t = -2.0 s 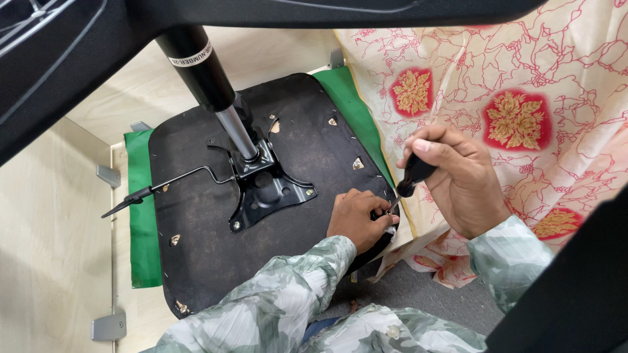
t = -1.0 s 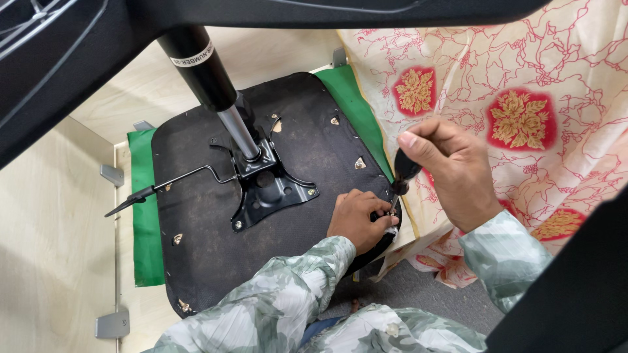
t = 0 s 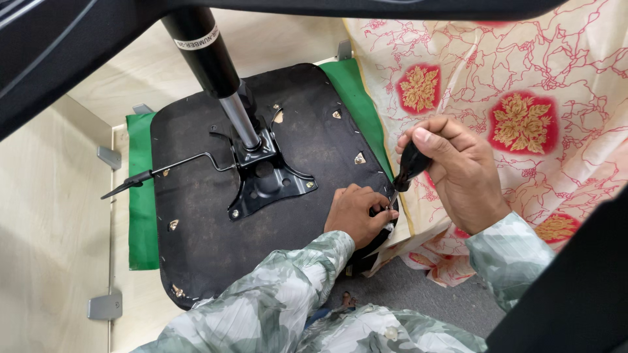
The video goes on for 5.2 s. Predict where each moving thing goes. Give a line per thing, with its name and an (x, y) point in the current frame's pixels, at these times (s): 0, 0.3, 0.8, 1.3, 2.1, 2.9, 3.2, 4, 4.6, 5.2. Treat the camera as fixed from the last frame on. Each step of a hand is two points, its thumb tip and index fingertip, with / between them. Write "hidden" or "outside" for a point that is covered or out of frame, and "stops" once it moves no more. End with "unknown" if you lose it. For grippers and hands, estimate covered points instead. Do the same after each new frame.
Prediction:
black-handled screwdriver: (409, 169) (426, 165) (409, 172) (397, 163) (416, 164) (420, 163) (414, 160) (400, 165) (399, 156) (408, 155)
right hand: (428, 132)/(418, 134) (456, 121)/(437, 130) (426, 139)/(419, 137) (418, 124)/(396, 135) (447, 117)/(423, 131) (460, 116)/(442, 127) (453, 113)/(421, 130) (423, 132)/(406, 141) (414, 111)/(406, 122) (426, 107)/(413, 125)

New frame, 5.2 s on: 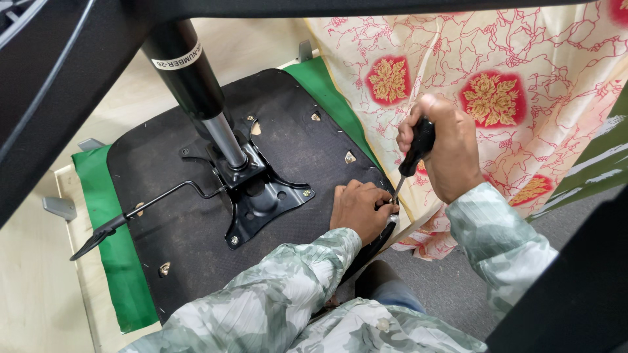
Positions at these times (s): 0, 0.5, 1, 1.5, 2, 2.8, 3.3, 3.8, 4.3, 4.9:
black-handled screwdriver: (416, 151) (414, 163) (414, 155) (413, 157) (421, 163) (411, 165) stops
right hand: (429, 101)/(417, 120) (436, 122)/(413, 136) (423, 114)/(421, 120) (428, 109)/(412, 119) (441, 130)/(430, 130) (430, 120)/(409, 133) (424, 129)/(417, 130) (426, 114)/(404, 130) (420, 140)/(411, 133) (430, 130)/(404, 135)

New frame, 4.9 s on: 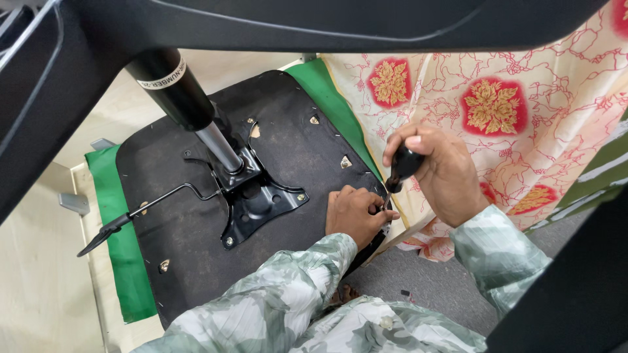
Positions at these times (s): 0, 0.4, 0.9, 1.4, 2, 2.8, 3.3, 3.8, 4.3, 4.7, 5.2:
black-handled screwdriver: (401, 170) (410, 165) (408, 161) (416, 171) (416, 172) (407, 175) (415, 169) (407, 172) (414, 169) (412, 166) (414, 164)
left hand: (400, 217)/(381, 211) (396, 217)/(383, 208) (399, 217)/(382, 211) (399, 216)/(383, 210) (392, 217)/(383, 208) (393, 219)/(384, 211) (395, 219)/(384, 211) (394, 219)/(383, 210) (394, 218)/(384, 212) (393, 217)/(385, 211) (395, 216)/(391, 204)
right hand: (420, 139)/(395, 143) (428, 126)/(405, 132) (415, 121)/(401, 134) (435, 149)/(413, 140) (438, 145)/(411, 141) (426, 139)/(401, 141) (433, 124)/(408, 135) (415, 137)/(402, 139) (426, 123)/(408, 136) (422, 129)/(414, 133) (427, 125)/(410, 134)

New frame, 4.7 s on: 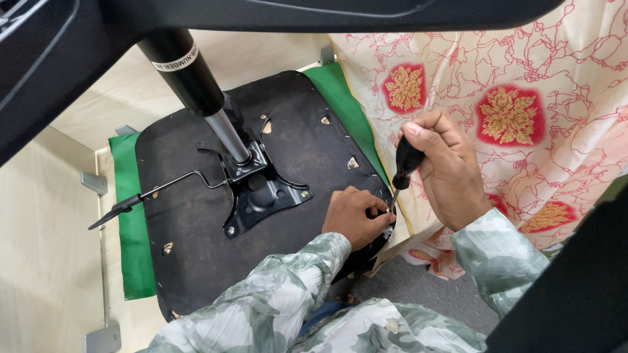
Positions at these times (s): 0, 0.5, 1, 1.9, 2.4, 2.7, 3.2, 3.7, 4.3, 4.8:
black-handled screwdriver: (406, 165) (409, 162) (405, 163) (397, 168) (403, 168) (413, 161) (407, 164) (405, 164) (416, 160) (418, 160)
right hand: (417, 128)/(410, 132) (423, 125)/(406, 133) (420, 130)/(403, 130) (408, 137)/(390, 140) (422, 124)/(395, 145) (445, 113)/(412, 130) (416, 131)/(406, 130) (422, 134)/(403, 132) (446, 122)/(420, 123) (446, 117)/(417, 126)

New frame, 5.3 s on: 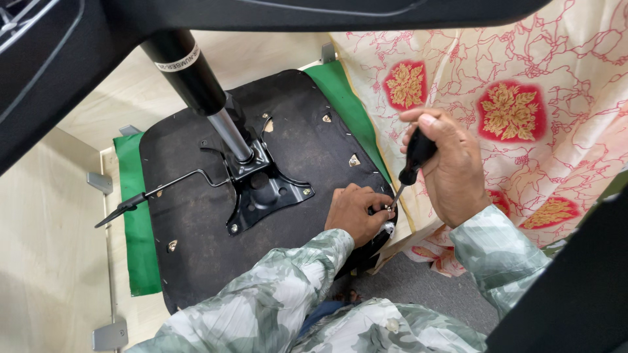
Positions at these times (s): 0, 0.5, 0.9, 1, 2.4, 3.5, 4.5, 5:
black-handled screwdriver: (415, 160) (400, 161) (396, 157) (395, 158) (406, 165) (397, 167) (399, 167) (395, 163)
right hand: (431, 121)/(415, 121) (417, 121)/(393, 129) (420, 111)/(398, 125) (420, 110)/(398, 125) (429, 128)/(414, 130) (398, 133)/(400, 132) (406, 127)/(407, 130) (406, 132)/(404, 126)

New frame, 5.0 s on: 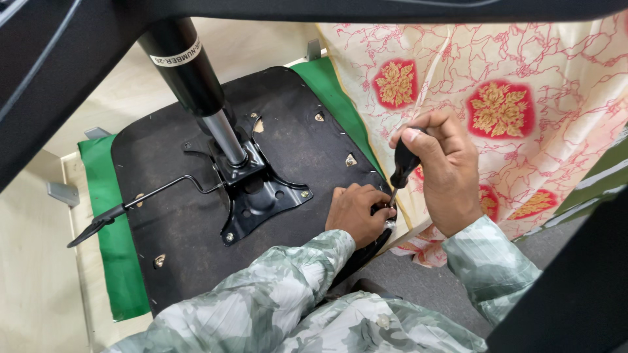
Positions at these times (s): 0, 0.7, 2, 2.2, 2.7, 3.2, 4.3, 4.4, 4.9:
right hand: (415, 133)/(411, 127) (434, 127)/(412, 126) (434, 137)/(418, 128) (431, 132)/(418, 124) (419, 136)/(405, 134) (412, 135)/(403, 134) (436, 138)/(411, 139) (439, 137)/(410, 145) (419, 137)/(425, 131)

